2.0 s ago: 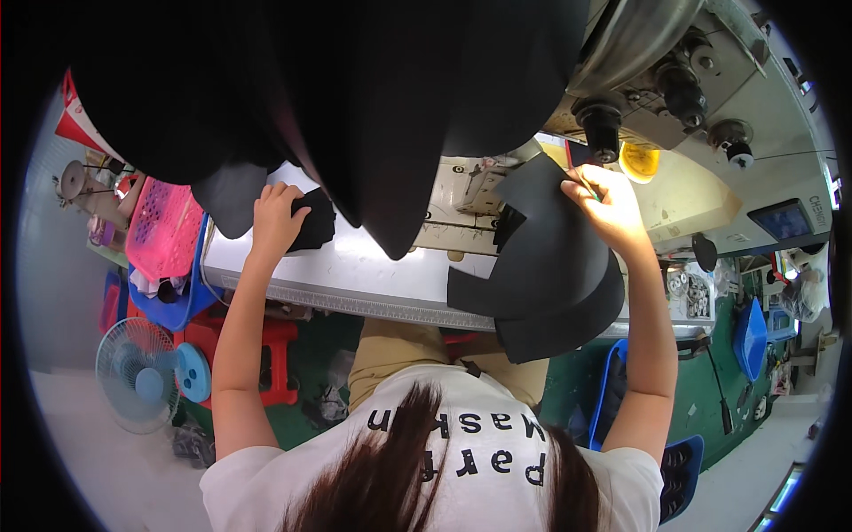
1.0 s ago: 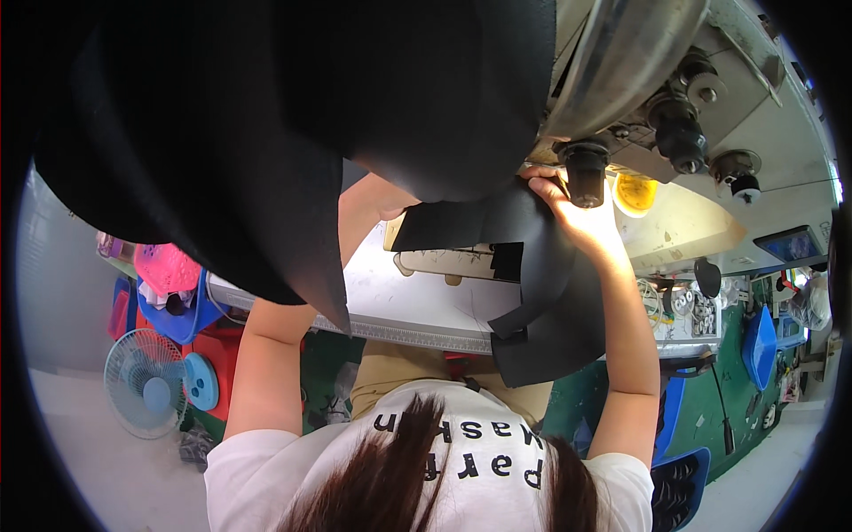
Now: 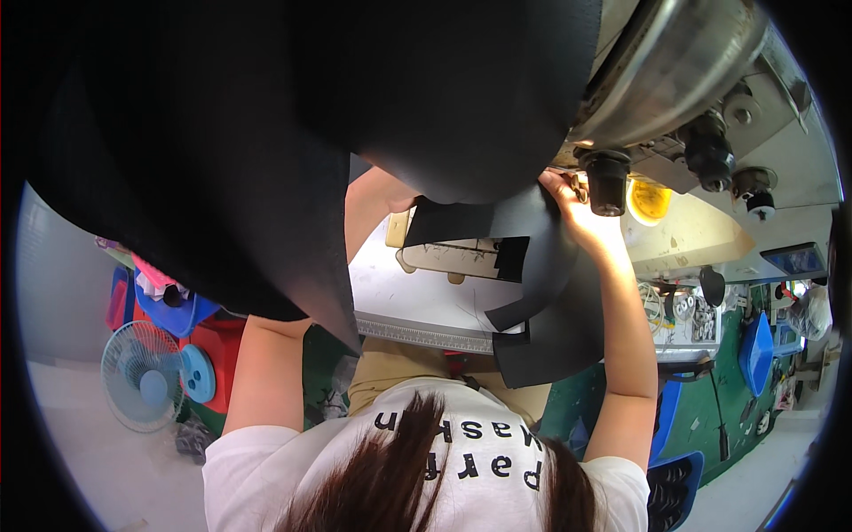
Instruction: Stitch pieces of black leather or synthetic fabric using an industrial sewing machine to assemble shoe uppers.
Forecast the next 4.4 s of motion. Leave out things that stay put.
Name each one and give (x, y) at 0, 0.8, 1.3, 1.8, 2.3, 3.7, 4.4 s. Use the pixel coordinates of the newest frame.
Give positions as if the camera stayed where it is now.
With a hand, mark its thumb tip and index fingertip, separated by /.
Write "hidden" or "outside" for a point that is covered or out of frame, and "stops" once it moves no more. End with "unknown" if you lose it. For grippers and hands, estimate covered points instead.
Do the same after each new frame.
black leather shoe upper piece: (543, 234) (529, 260) (542, 234) (557, 237) stops
small black fabric piece: (443, 223) (460, 217) (465, 210) stops
stack of black shoe uppers: (300, 140) (300, 140) (300, 140) (300, 140) hidden (143, 176) (207, 240)
metal thread snips: (575, 186) (556, 260) (556, 252) (555, 242) (553, 230) (449, 290) (519, 316)
left hand: (472, 186)/(469, 154) (465, 184)/(456, 159) (462, 169)/(459, 148) (147, 102)/(148, 81) unknown
right hand: (540, 184)/(547, 176) (526, 233)/(549, 202) (821, 271)/(823, 270) unknown

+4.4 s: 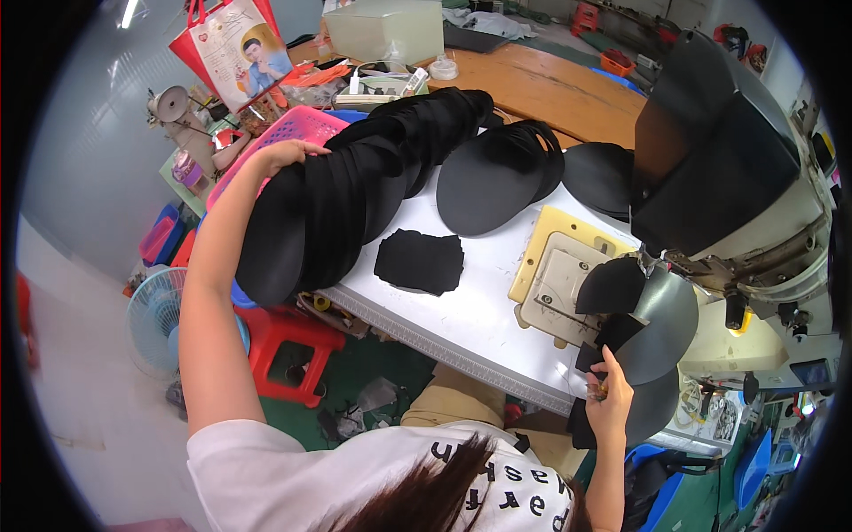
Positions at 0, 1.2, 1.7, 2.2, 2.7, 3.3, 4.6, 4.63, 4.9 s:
black leather shoe upper piece: (662, 323) (658, 333) (651, 387) (648, 383) (694, 388) stops
small black fabric piece: (608, 286) (605, 288) (515, 314) (559, 341) stops
stack of black shoe uppers: (306, 223) (335, 220) stops
metal thread snips: (599, 387) (685, 293) (680, 336) (674, 333) (667, 341) (662, 368) (654, 367) (650, 364) (639, 329)
left hand: (308, 169)/(333, 155) (626, 269)/(614, 253) (530, 303)/(522, 296) (632, 253)/(632, 239) (640, 249)/(637, 242) (758, 300)/(745, 266) (704, 282)/(736, 211) (700, 281)/(734, 209) (690, 272)/(742, 197)
right hand: (593, 376)/(605, 348) (672, 290)/(672, 292) (660, 345)/(663, 346) (656, 341)/(659, 346) (657, 331)/(663, 329) (644, 361)/(648, 355) (652, 336)/(679, 295) (646, 335)/(671, 291) (640, 313)/(652, 264)

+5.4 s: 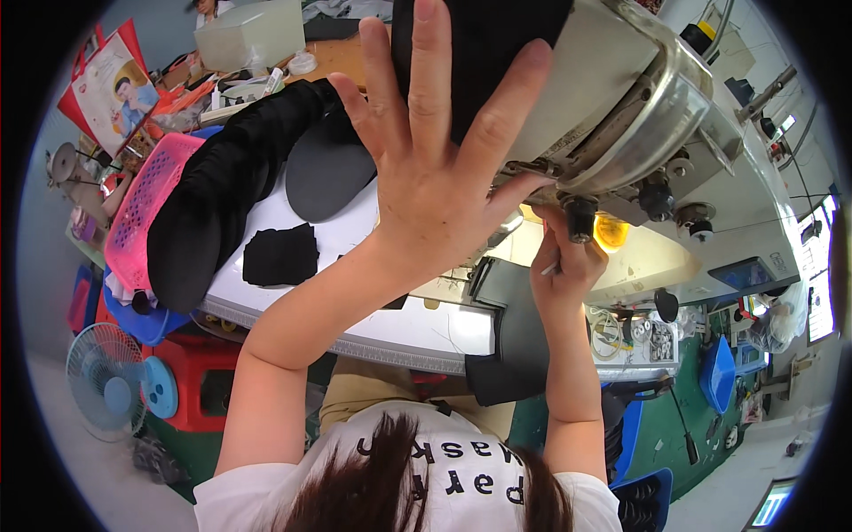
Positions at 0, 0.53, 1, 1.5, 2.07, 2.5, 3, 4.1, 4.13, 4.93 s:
metal thread snips: (552, 267) (482, 335) (486, 302) (468, 285) (475, 291) (485, 298) (529, 253) (515, 253) (517, 253) (529, 255)
left hand: (523, 182)/(571, 73) (467, 298)/(486, 294) (435, 284)/(446, 274) (430, 278)/(440, 271) (441, 222)/(457, 205) (444, 204)/(454, 204) (461, 195)/(469, 195) (481, 197)/(477, 192) (481, 193)/(476, 189) (482, 188)/(481, 183)
right hand: (546, 238)/(539, 199) (477, 322)/(479, 308) (476, 312)/(487, 277) (472, 291)/(492, 286) (471, 299)/(487, 297) (475, 303)/(492, 294) (505, 213)/(506, 201) (486, 231)/(489, 226) (487, 231)/(489, 226) (503, 232)/(504, 227)

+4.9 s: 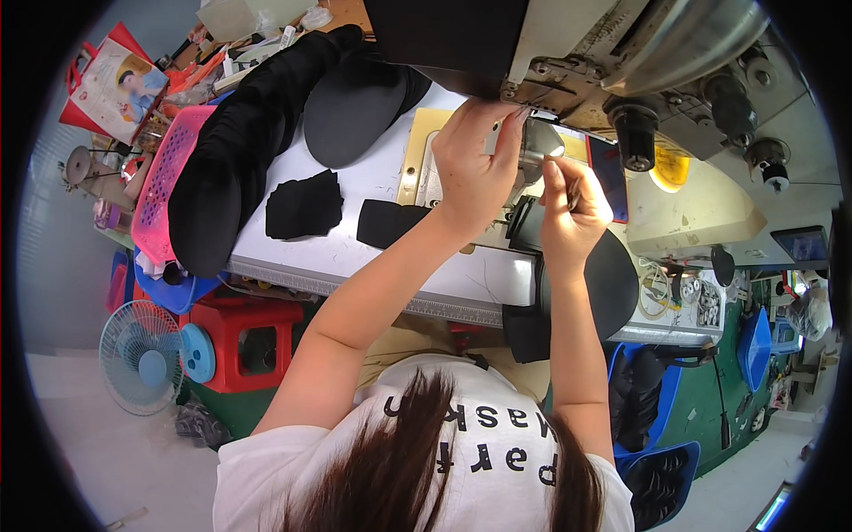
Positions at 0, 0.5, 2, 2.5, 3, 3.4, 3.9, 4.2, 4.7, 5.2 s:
black leather shoe upper piece: (602, 286) (602, 286) (602, 286) (602, 286) (602, 286) (602, 286) (602, 286) (602, 286) (567, 287) (570, 276)
small black fabric piece: (387, 223) (387, 223) (387, 223) (387, 223) (387, 223) (387, 223) (387, 223) (387, 223) (421, 229) (398, 227)
metal thread snips: (574, 194) (569, 181) hidden (574, 195) (577, 195) (577, 188) (547, 175) (614, 203) (554, 233) (591, 230)
left hand: (515, 115)/(513, 108) (501, 154)/(518, 132) (509, 134)/(507, 128) (508, 134)/(507, 128) (515, 136)/(513, 126) (512, 131)/(511, 124) (506, 125)/(502, 108) (452, 157)/(459, 119) (403, 243)/(407, 208) (403, 216)/(398, 218)

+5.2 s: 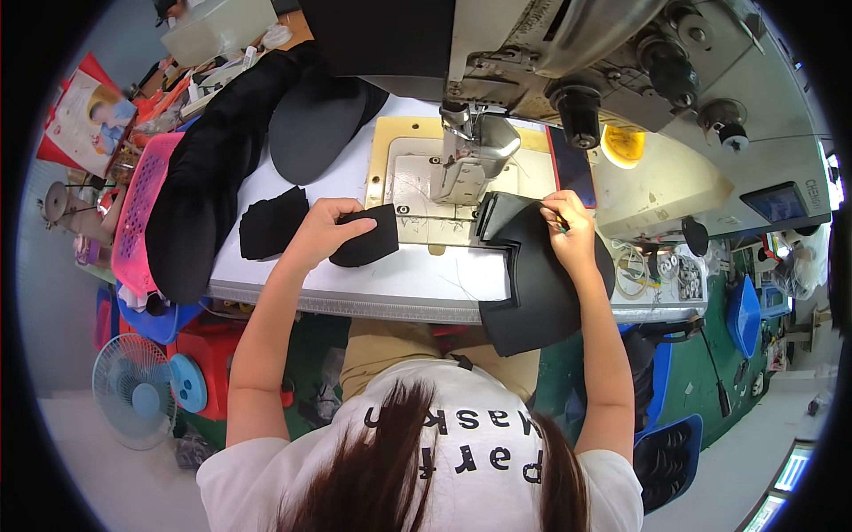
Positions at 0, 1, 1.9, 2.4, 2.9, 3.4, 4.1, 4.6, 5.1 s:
black leather shoe upper piece: (543, 269) (514, 258) (514, 258) (508, 287) (519, 286) (522, 208) (525, 197) (525, 196) (519, 184)
small black fabric piece: (369, 237) (440, 250) (440, 258) (440, 263) (458, 269) (423, 203) (429, 184) stops
metal thread snips: (560, 222) hidden (543, 225) (515, 245) (538, 240) (557, 163) (559, 158) (560, 154) (600, 182)
left hand: (373, 226)/(369, 229) (454, 233)/(443, 232) (465, 242)/(452, 239) (456, 250)/(446, 246) (472, 258)/(461, 251) (455, 174)/(444, 178) (464, 152)/(466, 148) (465, 152)/(470, 146) (465, 149)/(468, 141)
right hand: (547, 211)/(547, 205) (497, 149)/(491, 124) (518, 203)/(520, 204) (496, 227)/(483, 212) (516, 236)/(507, 212) (521, 156)/(523, 148) (527, 150)/(520, 141) (527, 151)/(523, 142) (585, 170)/(581, 155)

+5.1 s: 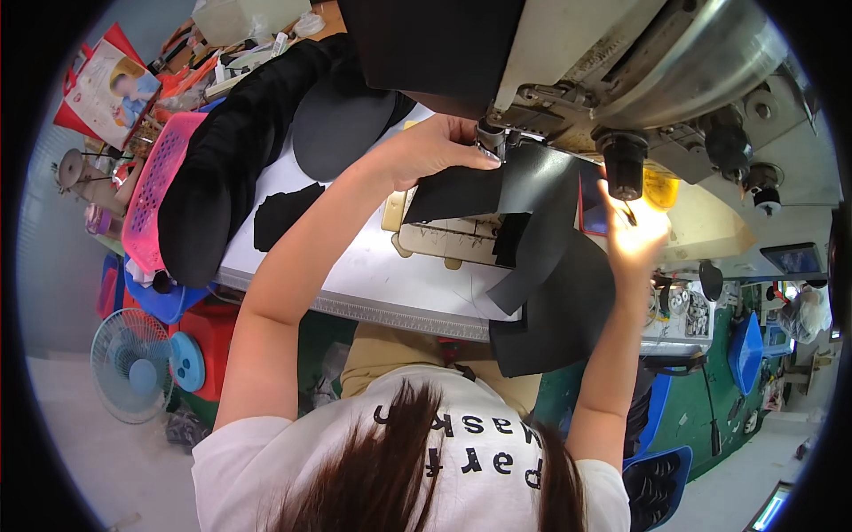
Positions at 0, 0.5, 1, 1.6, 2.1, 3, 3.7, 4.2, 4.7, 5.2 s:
black leather shoe upper piece: (546, 206) (552, 211) (531, 235) (547, 183) (564, 187) (564, 168) (560, 191) (518, 217) (510, 204) (493, 192)
small black fabric piece: (455, 196) (462, 198) (460, 193) (487, 183) (469, 158) (468, 143) (471, 136) hidden hidden hidden
metal thread snips: (627, 213) (714, 330) (533, 156) (536, 251) (521, 251) (526, 225) (520, 272) (544, 215) (533, 250) (516, 255)
left hand: (496, 164)/(499, 156) (505, 172)/(507, 163) (497, 161)/(502, 154) (484, 230)/(482, 192) (473, 204)/(481, 199) (475, 189)/(485, 176) (454, 169)/(474, 147) (402, 193)/(426, 184) (489, 174)/(479, 173) (481, 157)/(482, 142)
right hand: (613, 198)/(611, 183) (719, 288)/(718, 279) (547, 175)/(554, 165) (529, 238)/(540, 196) (530, 235)/(523, 201) (546, 212)/(528, 177) (523, 263)/(499, 234) (543, 213)/(534, 182) (523, 229)/(525, 178) (530, 228)/(523, 185)

